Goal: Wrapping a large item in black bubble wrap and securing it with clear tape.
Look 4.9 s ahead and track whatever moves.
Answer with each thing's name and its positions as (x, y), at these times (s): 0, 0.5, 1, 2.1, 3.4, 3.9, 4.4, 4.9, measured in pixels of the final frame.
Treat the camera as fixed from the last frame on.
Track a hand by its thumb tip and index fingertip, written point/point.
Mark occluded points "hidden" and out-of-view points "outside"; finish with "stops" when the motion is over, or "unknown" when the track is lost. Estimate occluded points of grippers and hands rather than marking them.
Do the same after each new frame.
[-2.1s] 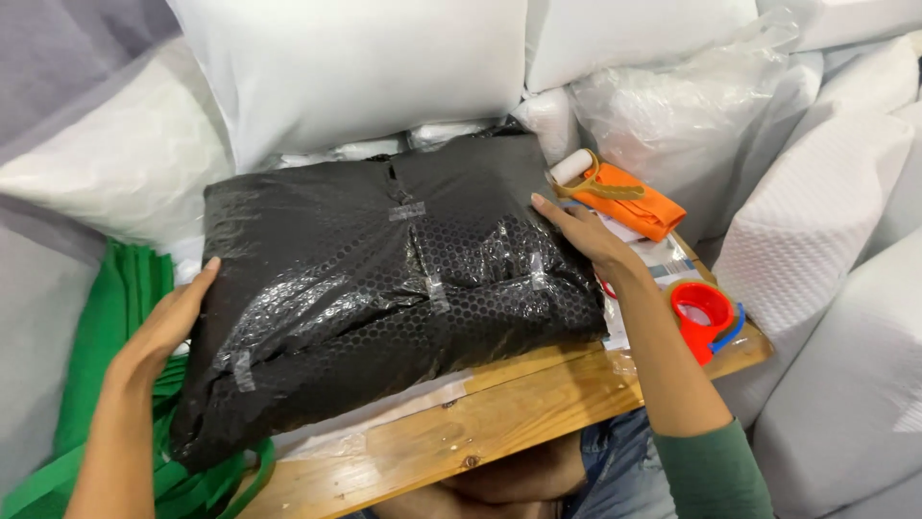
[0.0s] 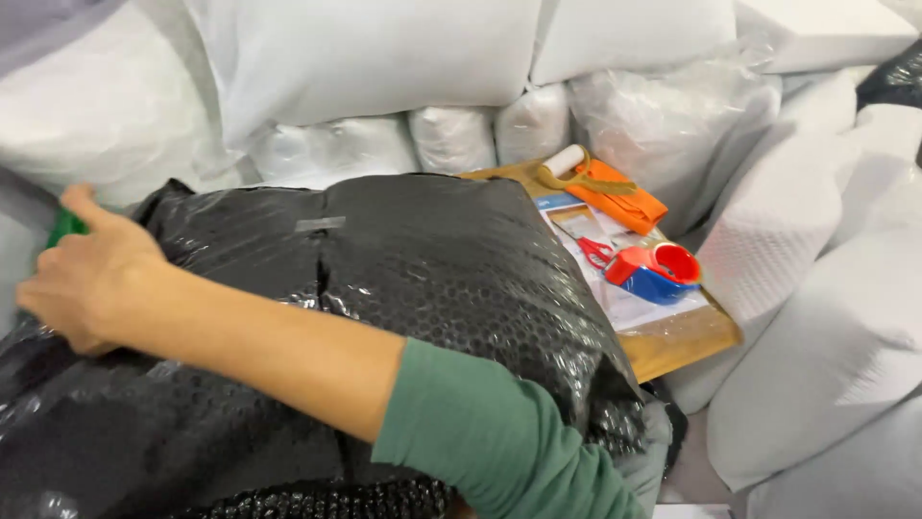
black bubble-wrapped package: (310, 360) (317, 336) (366, 323) (372, 302) stops
red and blue tape dispenser with clear tape: (653, 271) (653, 271) (653, 271) (653, 271) (696, 396) (693, 402) (697, 407) (704, 418)
right hand: (90, 309)/(89, 312) (132, 318)/(128, 314) (391, 252)/(360, 230) (679, 306)/(695, 268) (710, 443)/(715, 408) (694, 451)/(697, 416) (701, 459)/(702, 429) (710, 475)/(709, 443)

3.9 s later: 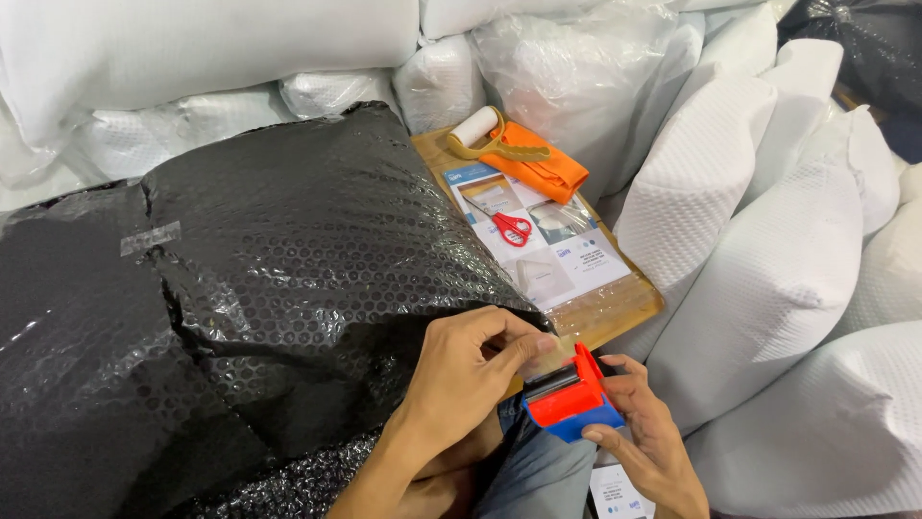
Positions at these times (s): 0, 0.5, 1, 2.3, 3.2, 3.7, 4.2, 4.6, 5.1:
red and blue tape dispenser with clear tape: (571, 391) (575, 395) (582, 406) (580, 399) (578, 395) (576, 399) (564, 420) (552, 417) (548, 415)
left hand: (543, 346)/(542, 349) (548, 344)/(544, 342) (541, 341)/(542, 338) (555, 408)/(556, 401) (583, 459)/(579, 446) (569, 457)/(566, 446) (551, 431)/(545, 420) (529, 413)/(524, 401) (525, 407)/(517, 392)
right hand: (583, 431)/(587, 394) (590, 438)/(593, 406) (600, 451)/(602, 417) (596, 462)/(605, 430) (592, 460)/(600, 422) (588, 467)/(591, 431) (543, 465)/(572, 419) (558, 476)/(569, 397) (559, 473)/(565, 392)

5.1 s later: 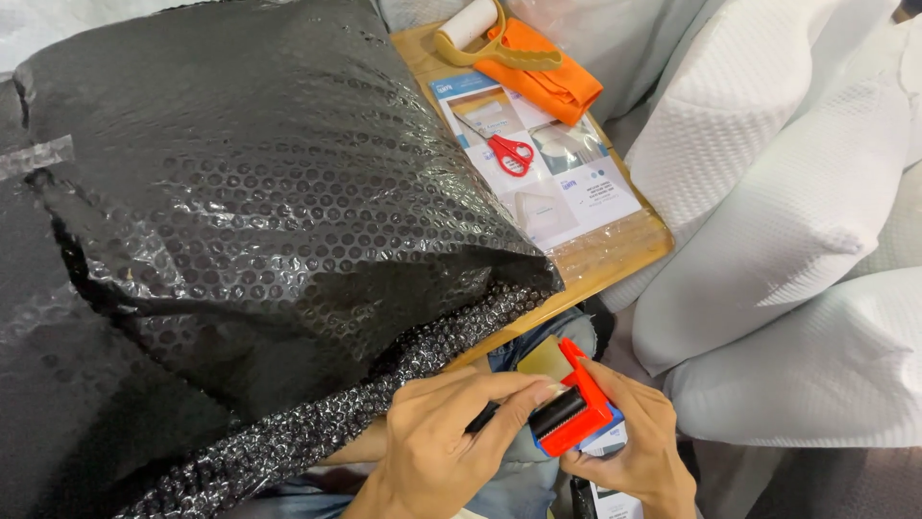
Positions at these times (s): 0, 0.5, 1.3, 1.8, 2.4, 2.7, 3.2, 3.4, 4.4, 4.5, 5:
red and blue tape dispenser with clear tape: (566, 396) (567, 395) (575, 400) (586, 391) (604, 371) (619, 364) (643, 373) (644, 375) (648, 374) (650, 370) (642, 347)
left hand: (543, 397)/(536, 381) (534, 393)/(527, 377) (517, 365)/(506, 359) (515, 373)/(515, 364) (563, 454)/(566, 421) outside/(572, 409) (571, 429)/(574, 421) (570, 437)/(589, 421) (575, 447)/(585, 438) (573, 441)/(582, 435) (607, 492)/(616, 405)
right hand: (569, 445)/(583, 361) (571, 446)/(584, 361) (577, 456)/(587, 372) (584, 446)/(602, 365) (577, 424)/(617, 367) (582, 401)/(634, 366) (595, 381)/(644, 361) (586, 382)/(623, 365) (586, 368)/(611, 362) (588, 368)/(612, 364) (602, 358)/(625, 346)

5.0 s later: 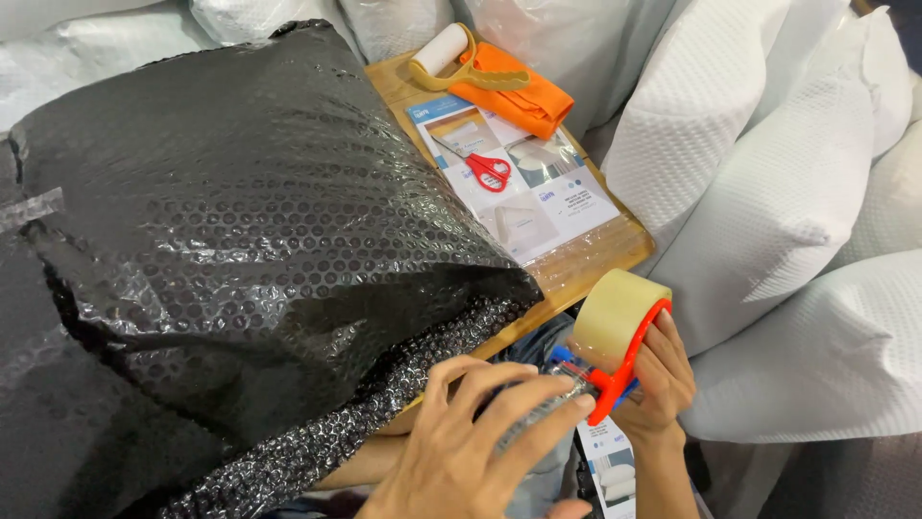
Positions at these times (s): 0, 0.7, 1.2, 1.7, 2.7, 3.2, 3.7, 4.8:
red and blue tape dispenser with clear tape: (612, 340) (605, 332) (602, 336) (602, 335) (621, 356) (622, 358) (610, 354) (607, 351)
left hand: (579, 483)/(582, 397) (544, 387)/(551, 373) (550, 398)/(553, 395) (556, 409)/(561, 404) (528, 377)/(532, 406) (530, 397)/(522, 403) (531, 405)/(512, 418) (520, 415)/(520, 422)
right hand: (581, 355)/(601, 341) (590, 353)/(614, 357) (594, 350)/(611, 355) (593, 345)/(611, 347) (592, 342)/(610, 352) (594, 340)/(616, 360) (600, 348)/(609, 357) (597, 345)/(613, 365)

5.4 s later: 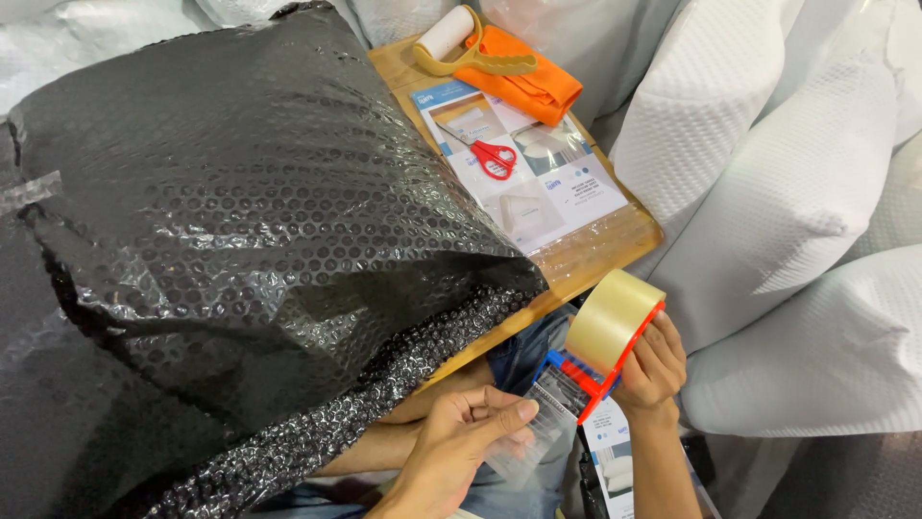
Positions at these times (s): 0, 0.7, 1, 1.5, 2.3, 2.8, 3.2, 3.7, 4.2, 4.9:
red and blue tape dispenser with clear tape: (608, 340) (600, 335) (604, 335) (616, 329) (646, 319) (651, 323) (657, 322) (663, 319) (664, 316) (664, 310)
left hand: (523, 418)/(527, 414) (520, 424)/(523, 419) (519, 428)/(523, 423) (519, 433)/(517, 386) (514, 443)/(514, 448) (514, 457)/(512, 460) (512, 466)/(511, 462) (513, 470)/(512, 468) (518, 480)/(516, 478) (519, 486)/(514, 484)
right hand: (591, 324)/(618, 343) (577, 316)/(605, 327) (578, 312)/(606, 326) (591, 304)/(611, 306) (616, 279)/(634, 286) (619, 284)/(649, 301) (623, 285)/(653, 305) (622, 273)/(655, 283) (627, 270)/(648, 264) (627, 261)/(647, 249)

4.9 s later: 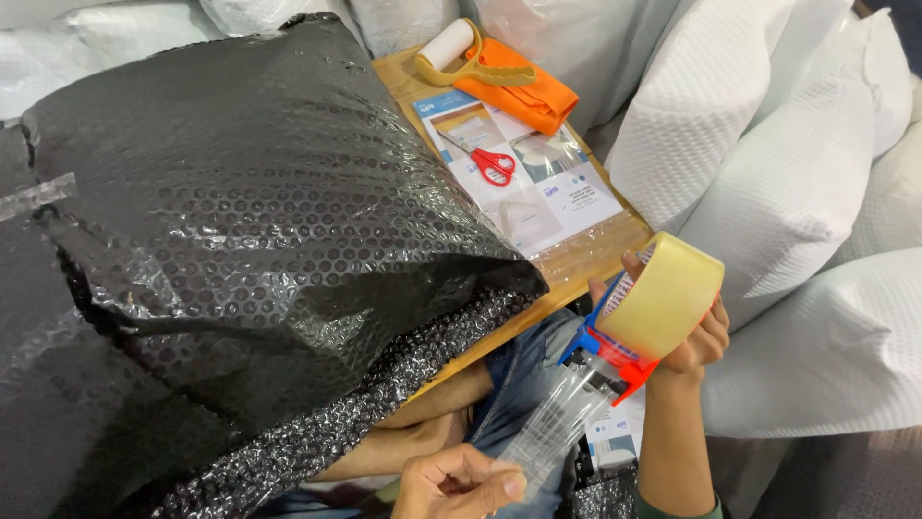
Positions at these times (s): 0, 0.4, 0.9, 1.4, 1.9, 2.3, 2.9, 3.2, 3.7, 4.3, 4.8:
red and blue tape dispenser with clear tape: (653, 313) (642, 305) (637, 298) (649, 301) (626, 262) (642, 247) (592, 220) (602, 224) (588, 219) (560, 210) (576, 212)
left hand: (512, 489)/(507, 487) (509, 487)/(505, 481) (507, 489)/(501, 486) (523, 460)/(515, 441) (499, 411)/(480, 390) (557, 412)/(526, 360) (554, 386)/(533, 376) (543, 391)/(500, 376) (530, 357)/(529, 345) (533, 336)/(533, 323) (525, 336)/(520, 317)
right hand: (617, 265)/(636, 254) (604, 259)/(629, 250) (599, 259)/(623, 250) (607, 257)/(632, 265) (620, 271)/(639, 256) (671, 291)/(654, 246) (619, 254)/(606, 225) (637, 253)/(622, 226) (628, 247)/(604, 213) (612, 222)/(572, 199) (491, 164)/(502, 158)

